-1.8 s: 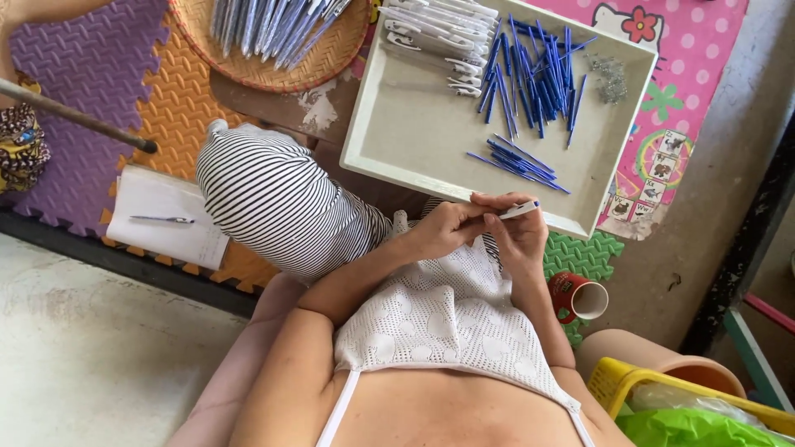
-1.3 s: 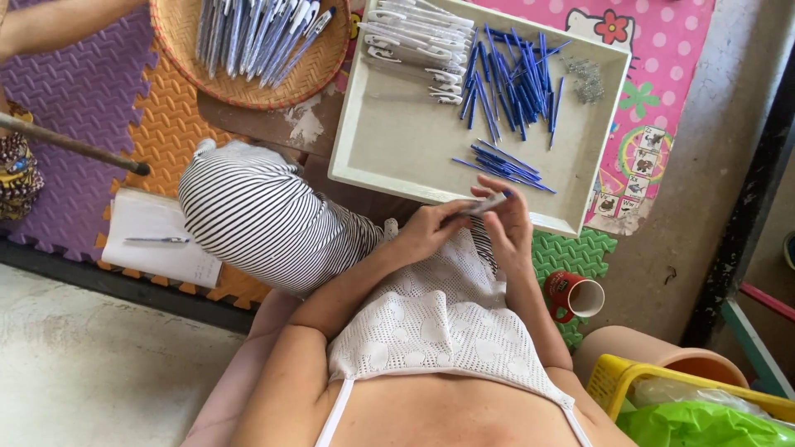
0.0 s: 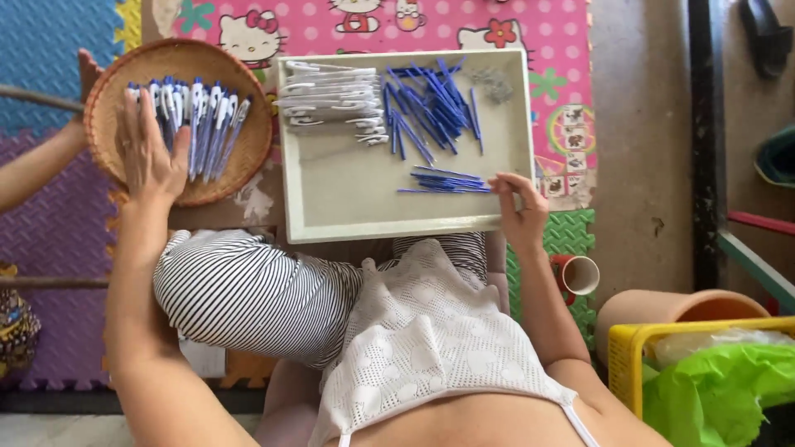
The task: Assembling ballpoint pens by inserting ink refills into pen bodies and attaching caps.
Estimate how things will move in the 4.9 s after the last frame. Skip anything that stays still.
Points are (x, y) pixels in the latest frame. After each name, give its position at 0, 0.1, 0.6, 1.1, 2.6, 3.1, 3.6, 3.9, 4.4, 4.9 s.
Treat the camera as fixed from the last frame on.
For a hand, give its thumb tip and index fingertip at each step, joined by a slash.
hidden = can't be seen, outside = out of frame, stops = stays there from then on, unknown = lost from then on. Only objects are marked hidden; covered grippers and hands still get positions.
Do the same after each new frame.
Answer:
thin blue ink refill: hidden hidden hidden hidden hidden hidden (527, 103) (514, 117) (491, 185) (525, 112)
left hand: (188, 129)/(145, 91) (181, 125)/(141, 74) (387, 144)/(390, 132) (455, 183)/(474, 172) (448, 206)/(451, 195) (446, 205)/(450, 192) (445, 204)/(449, 192) (429, 190)/(433, 176) (451, 198)/(451, 190) (439, 204)/(438, 191)
right hand: (500, 188)/(500, 175) (495, 195)/(498, 177) (481, 180)/(477, 166) (491, 142)/(491, 127) unknown

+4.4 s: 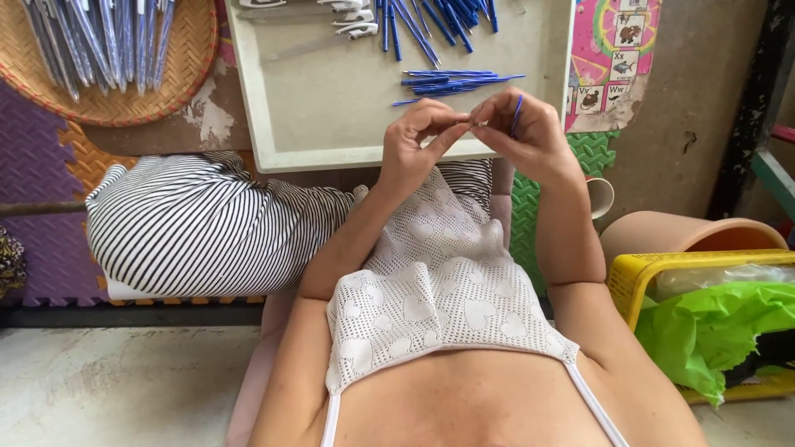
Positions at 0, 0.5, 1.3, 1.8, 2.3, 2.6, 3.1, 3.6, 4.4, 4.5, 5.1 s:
thin blue ink refill: (517, 115) (577, 7) (519, 146) (487, 145) (503, 144) (492, 144) (513, 137) (517, 139) hidden hidden hidden
clear pen body with white clip: (332, 38) (332, 38) (332, 38) (332, 38) (332, 38) (350, 61) (420, 109) (475, 163) (429, 156) (409, 141) (389, 139)
left hand: (465, 132)/(465, 121) (450, 138)/(449, 121) (423, 145)/(424, 138) (460, 163)/(458, 150) (350, 61)/(334, 25) (343, 75)/(338, 53) (394, 119)/(405, 87) (436, 175)/(462, 146) (422, 167)/(430, 145) (412, 155)/(419, 132) (404, 154)/(406, 126)
right hand: (476, 129)/(482, 117) (547, 27)/outside (550, 151)/(546, 138) (514, 142)/(495, 139) (524, 136)/(512, 132) (516, 138)/(502, 131) (540, 132)/(522, 119) (542, 138)/(529, 120) (469, 152)/(465, 110) (496, 110)/(503, 77) (489, 70)/(486, 60)

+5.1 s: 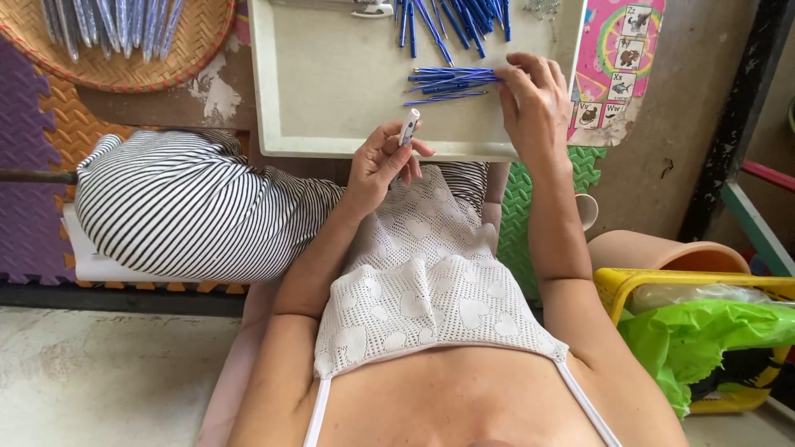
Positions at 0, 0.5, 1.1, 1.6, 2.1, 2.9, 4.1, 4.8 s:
clear pen body with white clip: (406, 134) (404, 138) (387, 132) (401, 135) (417, 169) (449, 176) (451, 162) (464, 190)
blue pen plunger tube: hidden hidden (455, 79) (468, 137) (503, 137) (500, 151) (479, 127) (498, 179)
left hand: (410, 153)/(415, 126) (410, 154)/(416, 127) (392, 141)/(400, 113) (433, 158)/(425, 127) (429, 177)/(441, 146) (441, 199)/(458, 162) (442, 207)/(470, 182) (441, 201)/(454, 184)
right hand: (498, 81)/(496, 72) (457, 94)/(461, 89) (455, 90)/(454, 84) (450, 151)/(462, 137) (544, 132)/(520, 126) (498, 152)/(492, 148) (482, 168)/(466, 99) (518, 172)/(454, 196)

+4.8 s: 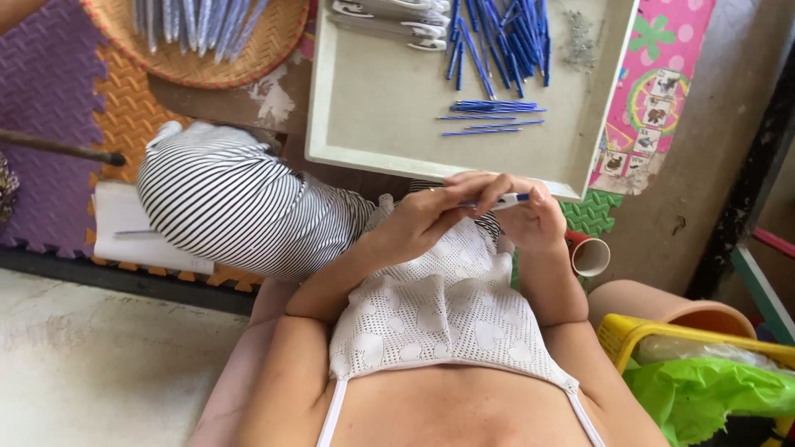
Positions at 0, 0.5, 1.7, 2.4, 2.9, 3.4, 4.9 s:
clear pen body with white clip: (494, 202) (493, 200) outside outside stops
left hand: (465, 213)/(479, 198) (468, 220)/(487, 203) (256, 6)/outside (247, 7)/outside (481, 35)/(484, 28) (484, 0)/(486, 2) (560, 81)/(572, 76)
right hand: (545, 191)/(480, 209) (480, 206)/(486, 184) (495, 167)/(496, 150) (489, 170)/(486, 155) (484, 169)/(479, 158) (486, 171)/(480, 159) (668, 164)/(655, 154)

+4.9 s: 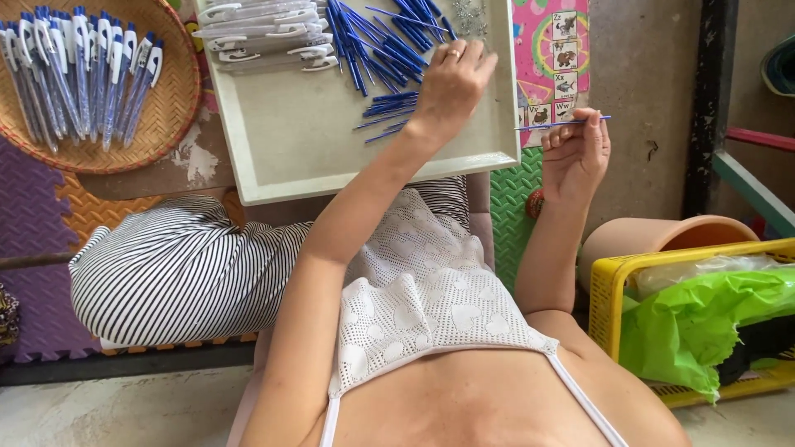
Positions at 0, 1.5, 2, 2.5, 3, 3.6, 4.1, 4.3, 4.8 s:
thin blue ink refill: (562, 123) (488, 149) (476, 175) (516, 154) (507, 155) (469, 132) (484, 146) (463, 173) hidden
clear pen body with white clip: hidden hidden hidden hidden (294, 42) (348, 85) (405, 144) (402, 209) (348, 217)
left hand: (473, 69)/(481, 62) (424, 165)/(419, 150) (470, 190)/(470, 160) (332, 87)/(330, 70) (288, 49)/(290, 42) (374, 101)/(379, 96) (402, 143)/(415, 135) (407, 215)/(415, 198) (358, 230)/(368, 211)
right hand: (597, 120)/(582, 114) (529, 153)/(507, 141) (513, 159)/(496, 153) (535, 150)/(526, 142) (527, 152)/(515, 144) (507, 138)/(493, 126) (510, 146)/(498, 139) (457, 175)/(463, 153) (390, 219)/(365, 183)

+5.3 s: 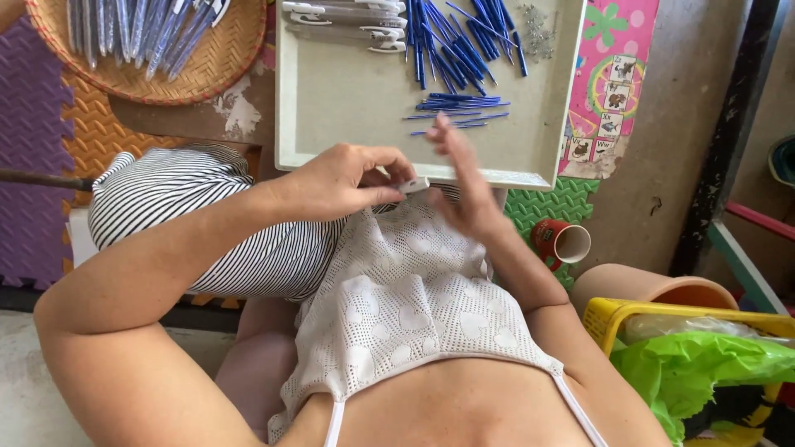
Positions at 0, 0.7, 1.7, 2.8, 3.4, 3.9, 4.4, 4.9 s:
clear pen body with white clip: (404, 189) (368, 131) (397, 184) (400, 189) (430, 179) (428, 182) (439, 161) (437, 166)
blue pen plunger tube: hidden (472, 112) (481, 139) (476, 138) (501, 125) (502, 131) (501, 101) (502, 102)
left hand: (398, 189)/(410, 178) (375, 136)/(390, 101) (404, 189)/(427, 159) (419, 178)/(441, 160) (409, 200)/(439, 181) (410, 204)/(440, 181) (423, 191)/(448, 169) (424, 195)/(449, 170)
right hand: (429, 190)/(435, 132) (477, 122)/(479, 106) (513, 134)/(500, 119) (471, 144)/(465, 139) (521, 124)/(495, 112) (512, 143)/(483, 115) (500, 154)/(514, 63) (506, 147)/(507, 91)

